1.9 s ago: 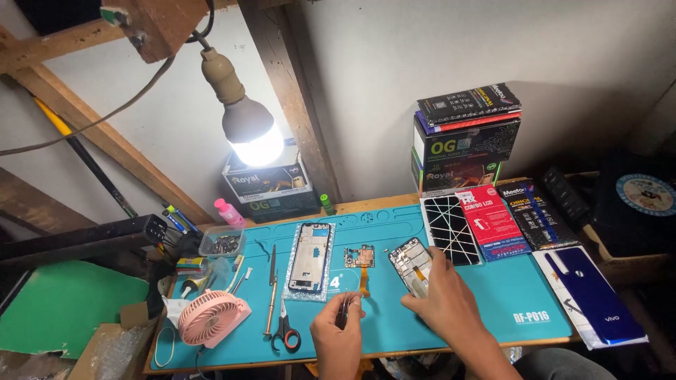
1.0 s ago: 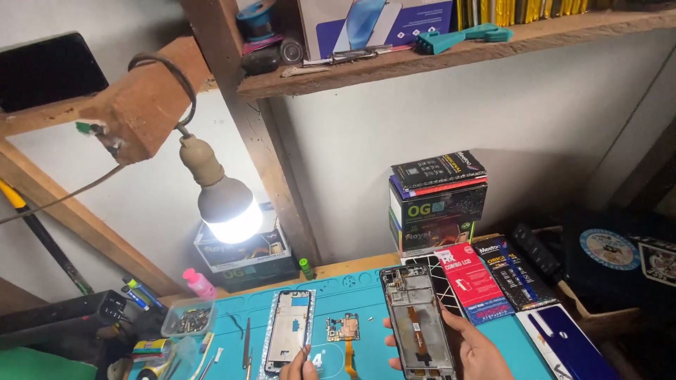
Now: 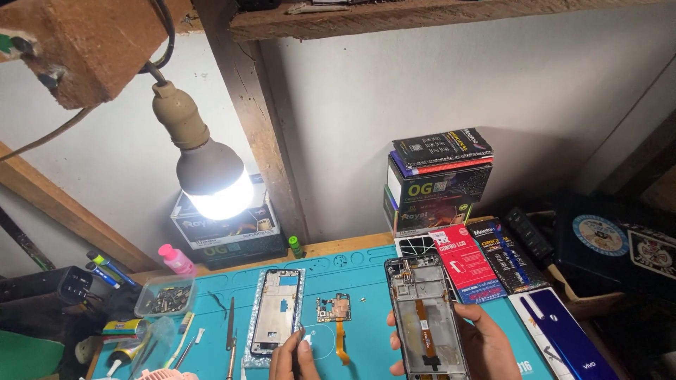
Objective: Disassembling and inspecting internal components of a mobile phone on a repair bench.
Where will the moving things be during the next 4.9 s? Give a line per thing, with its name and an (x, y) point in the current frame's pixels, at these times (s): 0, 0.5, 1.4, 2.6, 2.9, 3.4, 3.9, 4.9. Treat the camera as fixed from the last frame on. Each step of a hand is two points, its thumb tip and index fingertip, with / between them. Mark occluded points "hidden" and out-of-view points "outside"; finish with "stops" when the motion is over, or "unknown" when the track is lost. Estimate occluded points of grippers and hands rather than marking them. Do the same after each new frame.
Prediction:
opened phone chassis with orange flex cable: (425, 321) (427, 318) (456, 311) (469, 297) (458, 307) (441, 322) (435, 331) (429, 341)
silver tweezers: (298, 346) (299, 344) (303, 346) (394, 301) (397, 324) (397, 324) (397, 324) hidden
gold metal screwdriver: (231, 361) (231, 361) (231, 361) (231, 361) (231, 361) (231, 370) (243, 348) (362, 348)
left hand: (300, 340)/(300, 333) (303, 352)/(297, 328) (301, 349)/(296, 328) (397, 318)/(397, 310) (307, 366)/(303, 355) (232, 375)/(229, 364) (244, 367)/(244, 346) (371, 342)/(370, 327)
right hand: (450, 297)/(395, 303) (455, 298)/(405, 295) (482, 292)/(428, 284) (496, 286)/(449, 270) (488, 292)/(441, 270) (465, 298)/(420, 281) (457, 303)/(403, 298) (448, 306)/(393, 313)

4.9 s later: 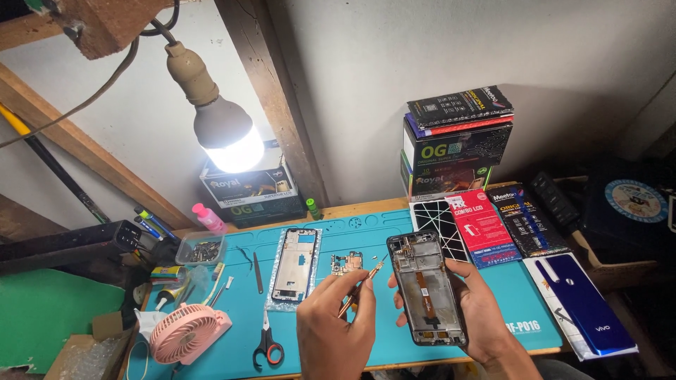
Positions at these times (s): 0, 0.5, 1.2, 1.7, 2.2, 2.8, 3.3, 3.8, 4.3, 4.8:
opened phone chassis with orange flex cable: (426, 288) (425, 289) (425, 294) (415, 300) (417, 297) (416, 298) (416, 297) (424, 288) (428, 286) (429, 285)
gold metal screwdriver: (359, 288) (362, 288) (369, 282) (366, 286) (361, 291) (360, 292) (360, 293) (304, 311) (307, 311) (310, 310)
left hand: (368, 284)/(369, 272) (373, 282)/(373, 272) (371, 289)/(377, 274) (370, 289)/(362, 294) (373, 297)/(366, 267) (370, 289)/(360, 266) (368, 296)/(362, 297) (308, 302)/(310, 308) (321, 300)/(319, 306) (320, 306)/(312, 306)
right hand: (445, 256)/(394, 263) (445, 257)/(394, 265) (435, 269)/(391, 281) (424, 274)/(383, 290) (428, 270)/(386, 289) (426, 271)/(385, 289) (426, 271)/(384, 285) (442, 260)/(397, 262) (446, 259)/(400, 260) (448, 257)/(403, 258)

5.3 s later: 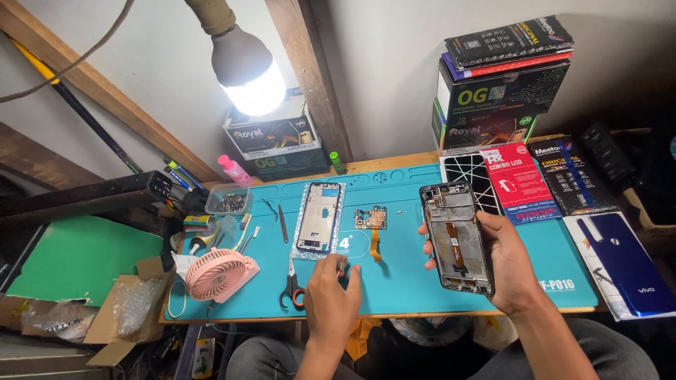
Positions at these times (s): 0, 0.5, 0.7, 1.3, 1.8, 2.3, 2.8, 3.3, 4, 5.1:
opened phone chassis with orange flex cable: (456, 239) (455, 238) (454, 239) (454, 239) (455, 237) (458, 237) (457, 238) (451, 245) (441, 250) (439, 251)
gold metal screwdriver: (343, 272) (338, 273) (337, 274) (338, 274) (341, 255) (348, 248) (337, 250) (329, 246) (340, 250) (336, 247)
left hand: (356, 268)/(347, 263) (348, 268)/(347, 262) (348, 268)/(350, 262) (351, 267)/(353, 262) (346, 251)/(347, 251) (346, 253)/(347, 252) (343, 252)/(342, 248) (329, 253)/(319, 229) (344, 258)/(334, 241) (335, 254)/(331, 242)
right hand: (478, 210)/(429, 209) (476, 210)/(428, 211) (474, 211)/(426, 211) (475, 211)/(427, 211) (477, 210)/(428, 211) (479, 209)/(430, 210) (480, 211)/(430, 211) (474, 211)/(419, 218) (458, 221)/(408, 232) (456, 217)/(408, 224)

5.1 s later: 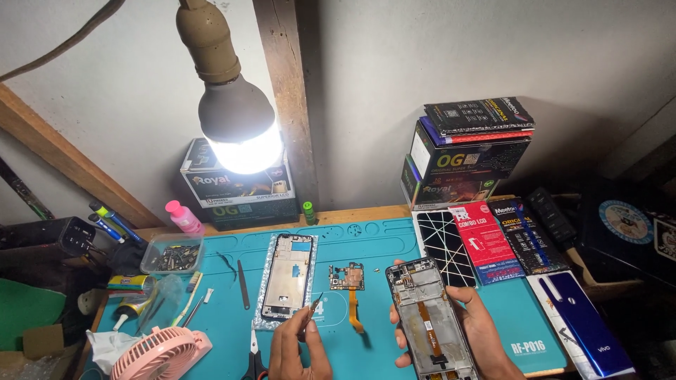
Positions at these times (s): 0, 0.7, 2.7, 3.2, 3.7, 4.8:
opened phone chassis with orange flex cable: (430, 322) (445, 322) hidden hidden (423, 293) (446, 330)
gold metal screwdriver: (311, 315) (235, 332) (238, 341) stops
lime green screwdriver: (111, 217) (111, 217) (111, 217) (97, 211) (69, 261) (357, 335)
left hand: (310, 324)/(305, 309) (236, 341)/(233, 325) (86, 234)/(75, 225) (92, 213)/(95, 206) (29, 273)/(17, 263) (372, 335)/(367, 315)
right hand: (445, 284)/(394, 289) (461, 279)/(414, 262) unknown

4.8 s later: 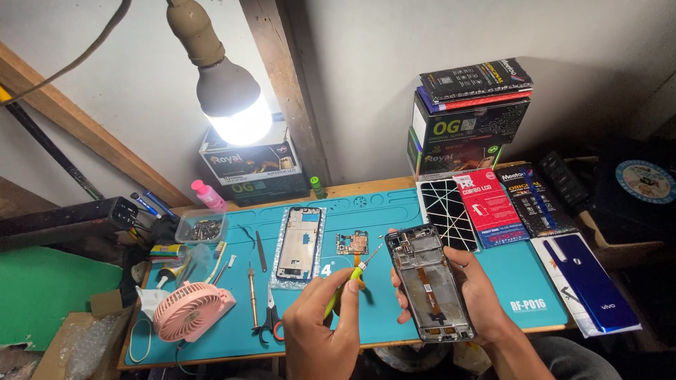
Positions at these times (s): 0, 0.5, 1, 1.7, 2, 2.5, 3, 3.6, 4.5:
lime green screwdriver: (344, 286) (347, 284) (347, 285) (348, 284) (351, 281) (372, 267) (372, 269) (371, 269) (378, 266)
left hand: (355, 284)/(353, 269) (355, 280)/(356, 267) (357, 280)/(357, 267) (357, 281)/(359, 267) (358, 285)/(357, 267) (369, 287)/(367, 261) (378, 287)/(372, 266) (377, 278)/(367, 288) (385, 281)/(377, 282)
right hand: (444, 247)/(393, 263) (442, 249)/(393, 264) (443, 251)/(394, 270) (442, 253)/(394, 269) (437, 261)/(394, 274) (441, 259)/(398, 279) (448, 257)/(399, 276) (448, 256)/(398, 269) (438, 244)/(388, 247)

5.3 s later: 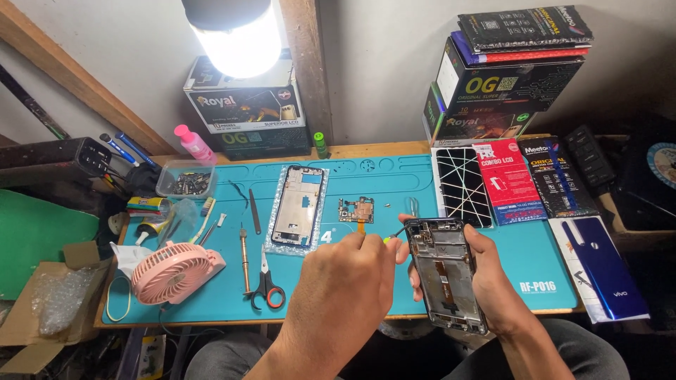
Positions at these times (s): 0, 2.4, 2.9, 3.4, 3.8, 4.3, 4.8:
opened phone chassis with orange flex cable: (446, 275) hidden (439, 226) (442, 243) (444, 263) (457, 265) (450, 267)
lime green screwdriver: (388, 242) (95, 153) (98, 153) stops
blue screwdriver with white neck: (119, 149) (119, 149) (100, 137) (64, 179) (351, 285) (329, 284) (312, 287)
left hand: (399, 247)/(378, 272) (94, 155)/(83, 141) (102, 138)/(98, 131) (53, 217)/(55, 211) (330, 323)/(358, 276) (318, 287)/(337, 285) (305, 290)/(330, 293)

